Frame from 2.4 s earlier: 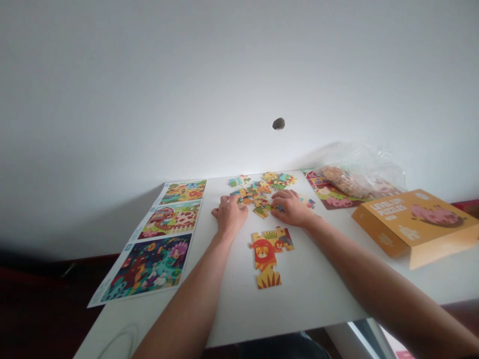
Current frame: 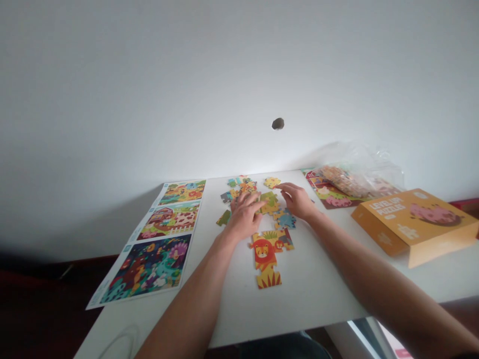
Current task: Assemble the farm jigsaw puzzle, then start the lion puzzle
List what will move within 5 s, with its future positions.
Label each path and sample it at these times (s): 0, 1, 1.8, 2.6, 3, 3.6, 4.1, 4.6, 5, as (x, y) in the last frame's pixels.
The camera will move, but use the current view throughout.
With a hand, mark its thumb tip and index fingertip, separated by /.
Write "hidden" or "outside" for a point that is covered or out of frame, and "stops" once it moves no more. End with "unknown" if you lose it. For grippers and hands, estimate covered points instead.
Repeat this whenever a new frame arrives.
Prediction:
left hand: (259, 213)/(268, 203) (252, 214)/(253, 197) (249, 205)/(252, 196) (251, 209)/(253, 194) (246, 208)/(246, 195) (241, 209)/(250, 201) (251, 215)/(267, 207) (246, 212)/(259, 205) (245, 205)/(235, 198)
right hand: (285, 193)/(275, 186) (275, 212)/(276, 204) (268, 216)/(266, 209) (265, 211)/(266, 203) (266, 212)/(264, 205) (267, 215)/(264, 205) (277, 205)/(275, 201) (285, 204)/(274, 201) (275, 197)/(273, 194)

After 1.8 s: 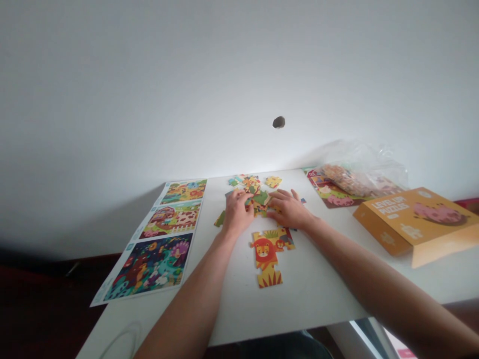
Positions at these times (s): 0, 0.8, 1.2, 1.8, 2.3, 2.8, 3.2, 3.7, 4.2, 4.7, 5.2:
left hand: (249, 204)/(253, 195) (252, 208)/(254, 193) (247, 207)/(247, 194) (242, 208)/(251, 200) (252, 214)/(268, 206) (247, 211)/(260, 204) (246, 204)/(236, 197) (244, 203)/(239, 193) (250, 205)/(246, 194) (244, 204)/(239, 192) (239, 203)/(242, 190)
right hand: (269, 215)/(267, 208) (266, 210)/(266, 202) (267, 211)/(265, 204) (268, 214)/(265, 204) (278, 204)/(276, 200) (286, 203)/(275, 200) (276, 196)/(274, 193) (276, 201)/(275, 197) (274, 196)/(276, 186) (283, 188)/(287, 181) (272, 203)/(270, 189)

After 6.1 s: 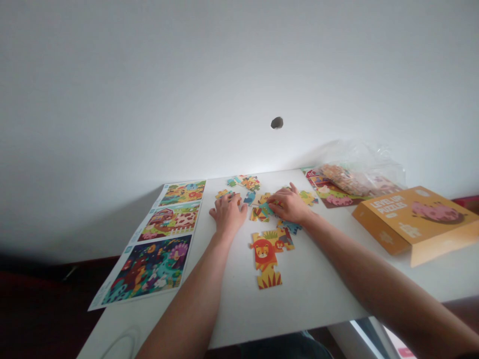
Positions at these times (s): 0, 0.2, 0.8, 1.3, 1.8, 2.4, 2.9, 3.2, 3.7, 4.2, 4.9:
left hand: (245, 204)/(242, 199) (246, 204)/(245, 197) (247, 207)/(247, 199) (244, 206)/(243, 194) (226, 205)/(224, 195) (226, 205)/(225, 195) (259, 209)/(261, 200) (261, 214)/(263, 203) (259, 212)/(261, 203) (260, 213)/(264, 207) (263, 216)/(273, 212)
right hand: (270, 205)/(268, 204) (270, 205)/(268, 204) (248, 193)/(247, 184) (253, 197)/(247, 194) (258, 192)/(252, 190) (250, 189)/(253, 185) (280, 193)/(276, 191) (287, 207)/(284, 200) (308, 191)/(301, 189) (293, 198)/(297, 188) (294, 190)/(295, 189)

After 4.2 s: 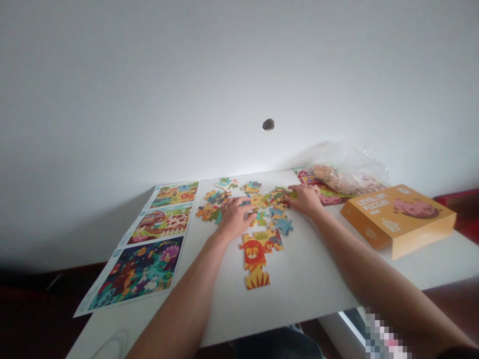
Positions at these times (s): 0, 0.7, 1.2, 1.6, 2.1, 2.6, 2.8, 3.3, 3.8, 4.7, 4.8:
yellow puzzle piece: hidden hidden hidden hidden hidden (258, 202) (258, 202) (262, 201) (276, 256) (278, 269) (278, 270)
left hand: (253, 214)/(257, 207) (256, 217)/(265, 212) (262, 225)/(268, 218) (263, 222)/(266, 211) (259, 218)/(258, 204) (256, 217)/(251, 199) (256, 214)/(251, 198) (260, 211)/(259, 194) (252, 213)/(259, 221) (256, 230)/(252, 240) (253, 231)/(249, 243)
right hand: (285, 198)/(289, 188) (286, 190)/(288, 190) (276, 200)/(274, 192) (278, 196)/(276, 195) (271, 217)/(263, 197) (276, 212)/(269, 194) (275, 211)/(265, 196) (268, 200)/(266, 189) (276, 248)/(276, 243) (282, 263)/(287, 250) (282, 263)/(287, 250)

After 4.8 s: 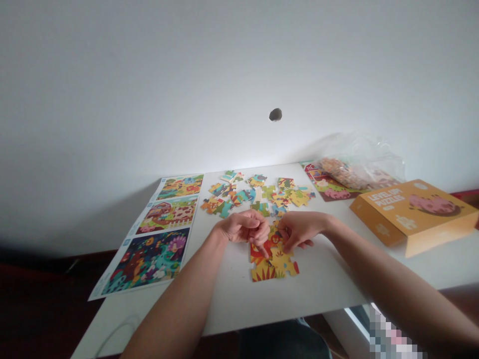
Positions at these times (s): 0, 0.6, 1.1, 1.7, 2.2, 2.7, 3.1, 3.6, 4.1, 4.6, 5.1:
yellow puzzle piece: (284, 263) (284, 262) (284, 262) (283, 261) (282, 196) (279, 201) (277, 195) hidden hidden hidden hidden
left hand: (259, 224)/(255, 237) (263, 233)/(256, 244) (264, 233)/(257, 245) (265, 237)/(252, 240) (266, 218)/(255, 224) (267, 227)/(255, 229) (259, 205)/(255, 211) (242, 200)/(235, 194) (237, 196)/(230, 188) (232, 195)/(226, 188) (241, 198)/(241, 194)
right hand: (288, 257)/(293, 245) (289, 254)/(294, 244) (283, 255)/(294, 245) (283, 275)/(277, 247) (286, 192)/(289, 191) (280, 216)/(279, 185) (277, 203)/(277, 188) (275, 206)/(274, 190) stops

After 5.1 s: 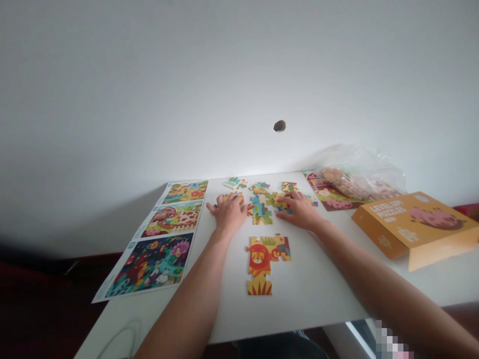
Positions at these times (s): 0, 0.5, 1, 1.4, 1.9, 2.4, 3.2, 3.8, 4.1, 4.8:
left hand: (245, 205)/(245, 201) (250, 205)/(253, 199) (262, 215)/(272, 205) (261, 215)/(270, 208) (269, 220)/(274, 214) (267, 219)/(265, 207) (245, 209)/(253, 203) (254, 208)/(257, 201) (263, 216)/(262, 210) (264, 216)/(265, 208)
right hand: (279, 214)/(277, 200) (296, 196)/(296, 191) (299, 198)/(290, 190) (309, 202)/(300, 189) (302, 203)/(302, 197) (303, 196)/(304, 191) (294, 214)/(275, 205) (286, 204)/(283, 200) (285, 200)/(286, 189) (284, 203)/(286, 197)

